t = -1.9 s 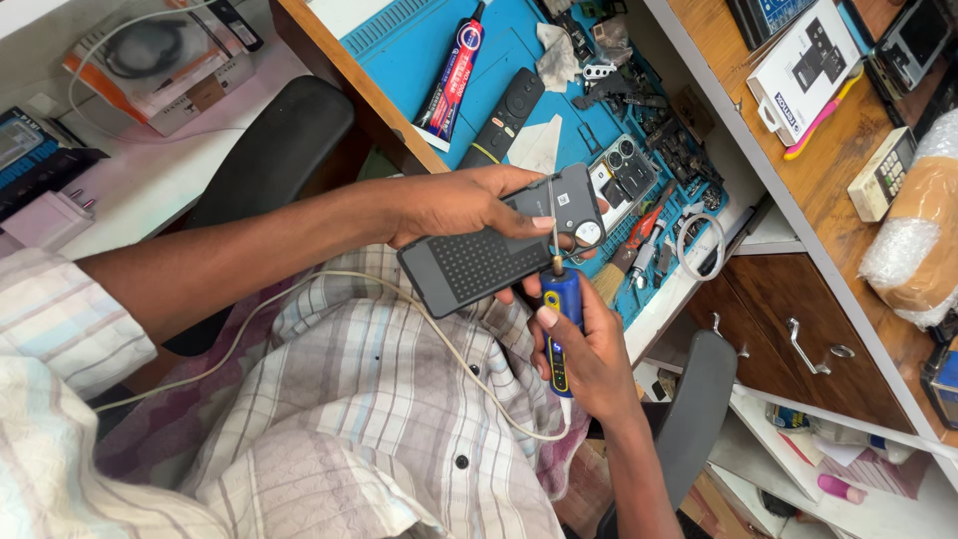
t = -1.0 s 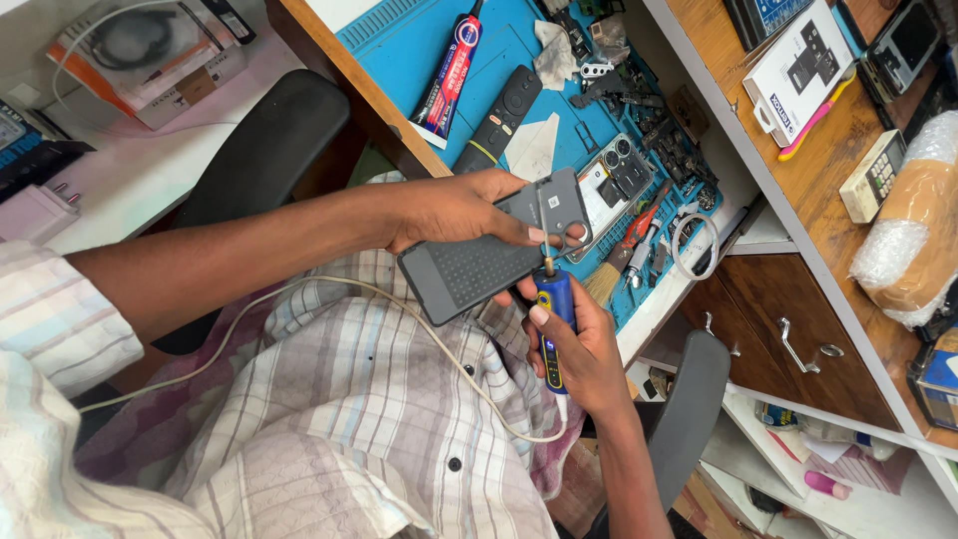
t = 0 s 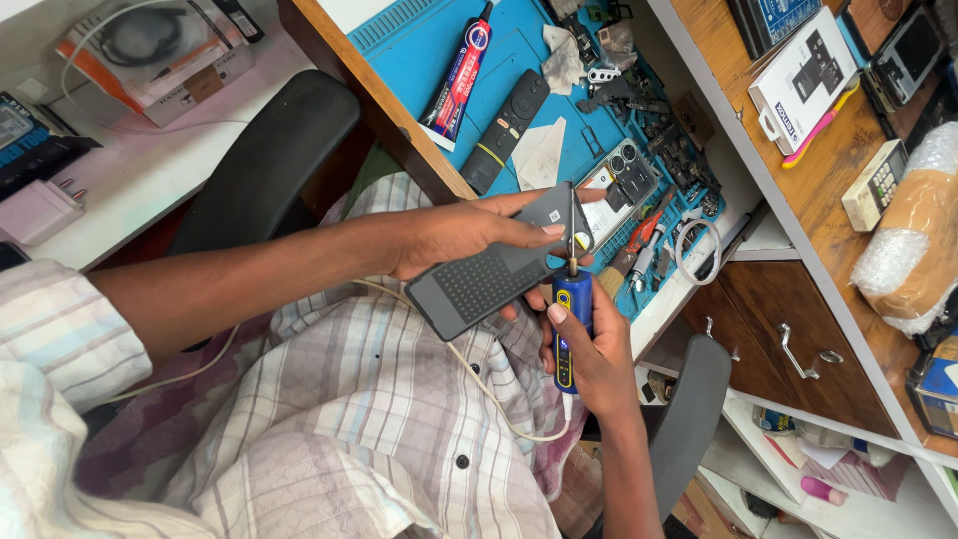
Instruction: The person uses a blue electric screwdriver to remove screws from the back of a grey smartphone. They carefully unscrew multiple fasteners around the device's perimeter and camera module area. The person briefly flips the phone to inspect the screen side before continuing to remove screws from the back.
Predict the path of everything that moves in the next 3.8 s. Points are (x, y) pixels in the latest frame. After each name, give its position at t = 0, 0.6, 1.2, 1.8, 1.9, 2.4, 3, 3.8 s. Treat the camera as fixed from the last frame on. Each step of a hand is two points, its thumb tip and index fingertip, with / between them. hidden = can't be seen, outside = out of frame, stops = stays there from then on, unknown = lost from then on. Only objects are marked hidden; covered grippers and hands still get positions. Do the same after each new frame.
grey phone back cover: (500, 264) (501, 269) (497, 281) (497, 285) (501, 282) (494, 289) (496, 285) (504, 284)
blue corded electric screwdriver: (570, 317) (560, 323) (553, 329) (548, 338) (548, 337) (551, 339) (546, 339) (538, 343)
left hand: (559, 228)/(589, 210) (559, 228)/(586, 217) (562, 235)/(575, 239) (559, 233)/(575, 241) (557, 232)/(575, 239) (560, 240)/(580, 244) (552, 229)/(576, 235) (553, 224)/(578, 218)
right hand: (554, 304)/(549, 289) (547, 304)/(539, 296) (537, 306)/(532, 303) (533, 320)/(526, 312) (534, 318)/(528, 313) (537, 322)/(533, 305) (531, 322)/(526, 313) (525, 323)/(520, 324)

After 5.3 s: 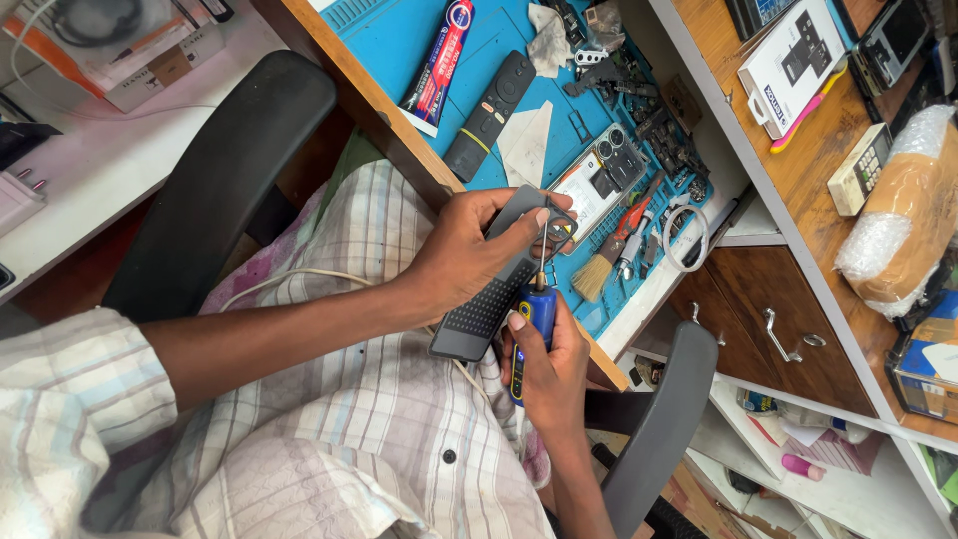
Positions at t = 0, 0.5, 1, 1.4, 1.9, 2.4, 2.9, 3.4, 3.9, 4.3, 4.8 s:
blue corded electric screwdriver: (533, 332) (527, 331) (536, 327) (531, 332) (535, 329) (537, 330) (538, 327) (558, 330) (561, 327) (555, 327) (553, 327)
left hand: (544, 216)/(567, 213) (543, 217)/(562, 203) (537, 213)/(557, 196) (543, 215)/(567, 214) (538, 218)/(554, 212) (538, 212)/(554, 203) (537, 217)/(550, 207) (527, 194)/(541, 200) (556, 224)/(580, 215) (558, 242)/(582, 213) (560, 235)/(582, 212)
right hand: (515, 312)/(514, 317) (511, 311)/(510, 313) (525, 304)/(522, 304) (511, 314)/(510, 316) (514, 316)/(515, 313) (515, 314)/(517, 312) (518, 309)/(520, 306) (538, 311)/(543, 297) (534, 316)/(543, 293) (534, 314)/(536, 292) (531, 312)/(533, 299)

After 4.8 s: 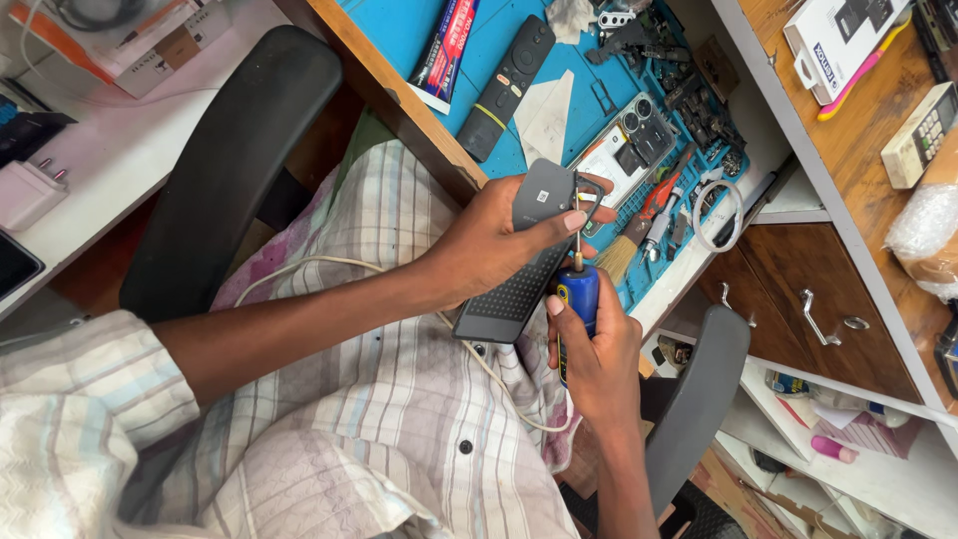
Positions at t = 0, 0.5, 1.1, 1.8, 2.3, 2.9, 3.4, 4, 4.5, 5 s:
left hand: (582, 216)/(605, 192) (577, 210)/(601, 187) (576, 215)/(600, 187) (576, 209)/(601, 188) (572, 212)/(598, 190) (572, 213)/(593, 193) (572, 210)/(593, 197) (571, 212)/(590, 198) (567, 210)/(586, 192) (566, 215)/(581, 192)
right hand: (552, 296)/(554, 284) (548, 293)/(551, 279) (557, 292)/(560, 273) (552, 293)/(550, 279) (553, 292)/(554, 273) (555, 291)/(552, 288) (552, 293)/(550, 286) (549, 296)/(547, 288) (546, 292)/(544, 297) (546, 295)/(544, 307)

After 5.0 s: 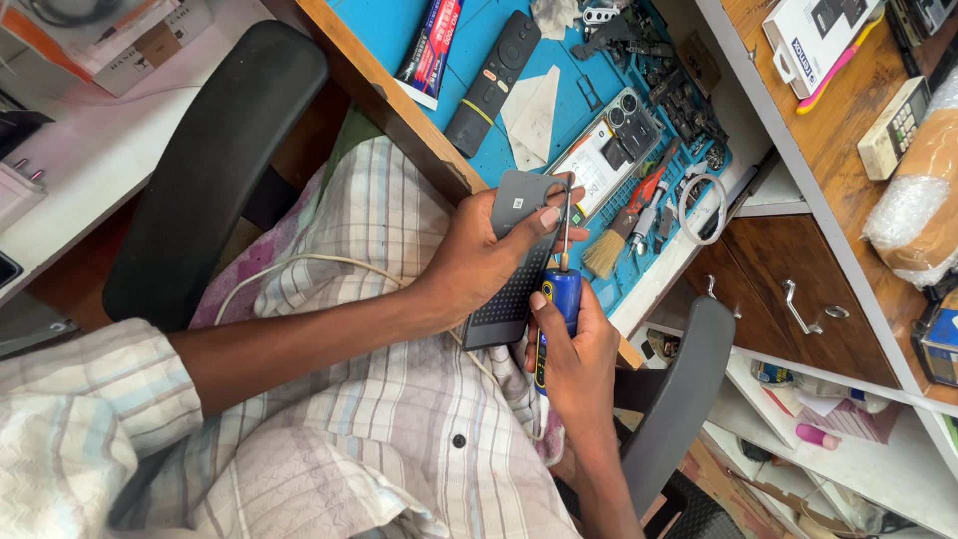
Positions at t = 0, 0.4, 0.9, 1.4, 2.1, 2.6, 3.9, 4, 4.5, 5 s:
grey phone back cover: (513, 262) (513, 255) (520, 254) (514, 254) (530, 259) (539, 268) (538, 260) (540, 254) (653, 242) (578, 253)
blue corded electric screwdriver: (557, 314) (557, 319) (571, 316) (592, 325) (579, 322) (587, 309) (577, 317) (581, 332) (669, 323) (724, 290)
left hand: (555, 212)/(571, 189) (559, 202)/(577, 179) (565, 205)/(585, 176) (569, 206)/(590, 198) (570, 197)/(596, 185) (574, 202)/(600, 181) (577, 196)/(597, 170) (571, 187)/(594, 153) (477, 103)/(594, 125) (597, 198)/(659, 201)
right hand: (537, 292)/(536, 305) (537, 300)/(536, 309) (549, 300)/(551, 295) (570, 311)/(569, 300) (561, 307)/(561, 285) (567, 304)/(575, 271) (539, 317)/(557, 287) (568, 312)/(570, 289) (633, 313)/(672, 285) (659, 271)/(698, 257)

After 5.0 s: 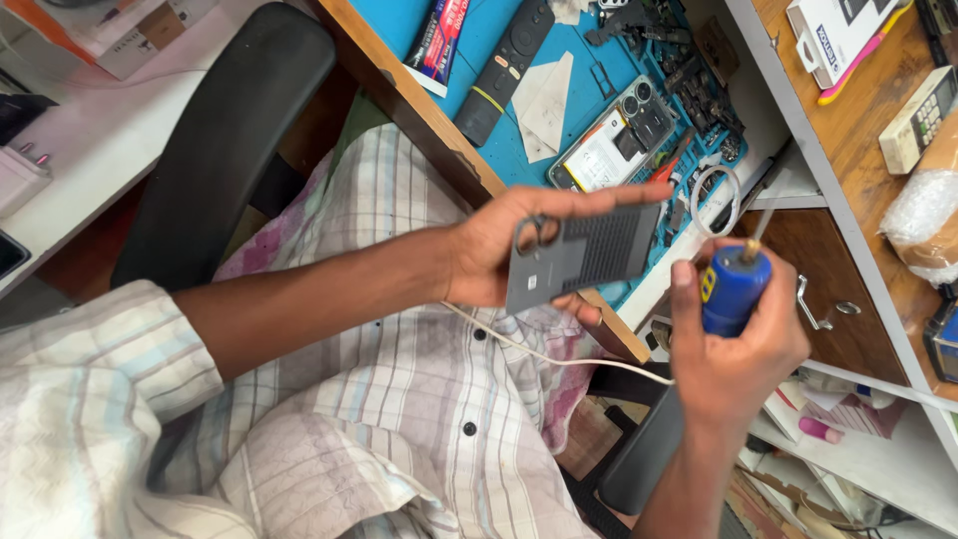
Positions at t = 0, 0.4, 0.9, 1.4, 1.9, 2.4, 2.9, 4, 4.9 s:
grey phone back cover: (584, 253) (596, 230) (594, 238) stops
blue corded electric screwdriver: (732, 293) (545, 357) (540, 354) (543, 355) (541, 355) (546, 351) stops
left hand: (605, 198)/(668, 201) (603, 169)/(655, 186) (597, 185)/(650, 191) (600, 188)/(653, 198) (601, 189)/(654, 203) (601, 189)/(649, 208) (591, 178)/(644, 204) (531, 141)/(643, 200) (528, 137)/(646, 203)
right hand: (666, 272)/(706, 259) (528, 360)/(511, 326) (525, 351)/(507, 326) (531, 349)/(513, 325) (528, 351)/(512, 325) (533, 347)/(518, 323) (534, 344)/(519, 320) stops

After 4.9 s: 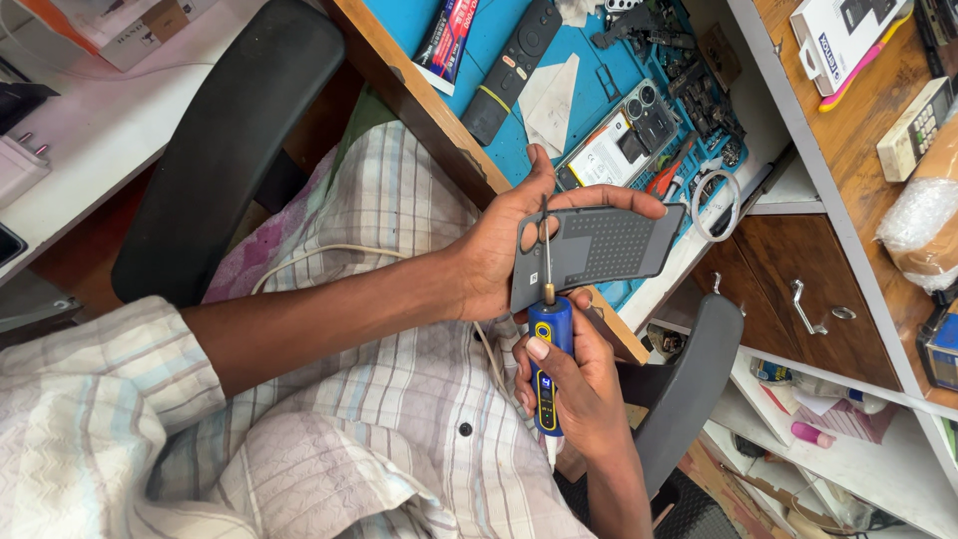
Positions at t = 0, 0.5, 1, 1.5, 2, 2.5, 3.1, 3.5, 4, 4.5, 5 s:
blue corded electric screwdriver: (549, 349) (553, 346) (558, 341) (564, 336) (560, 337) (570, 334) (583, 333) (601, 330) (583, 332) stops
left hand: (536, 138)/(651, 208) (533, 137)/(654, 206) (538, 136)/(652, 193) (550, 139)/(650, 190) (554, 143)/(653, 196) (578, 196)/(632, 195) (590, 231)/(617, 206) (581, 233)/(609, 205) (578, 229)/(607, 208) stops
right hand: (535, 341)/(524, 321) (534, 334)/(527, 318) (540, 326)/(538, 312) (541, 324)/(540, 311) (539, 325)/(539, 313) (549, 319)/(547, 308) (562, 315)/(558, 309) (578, 310)/(577, 315) (562, 315)/(561, 311) stops

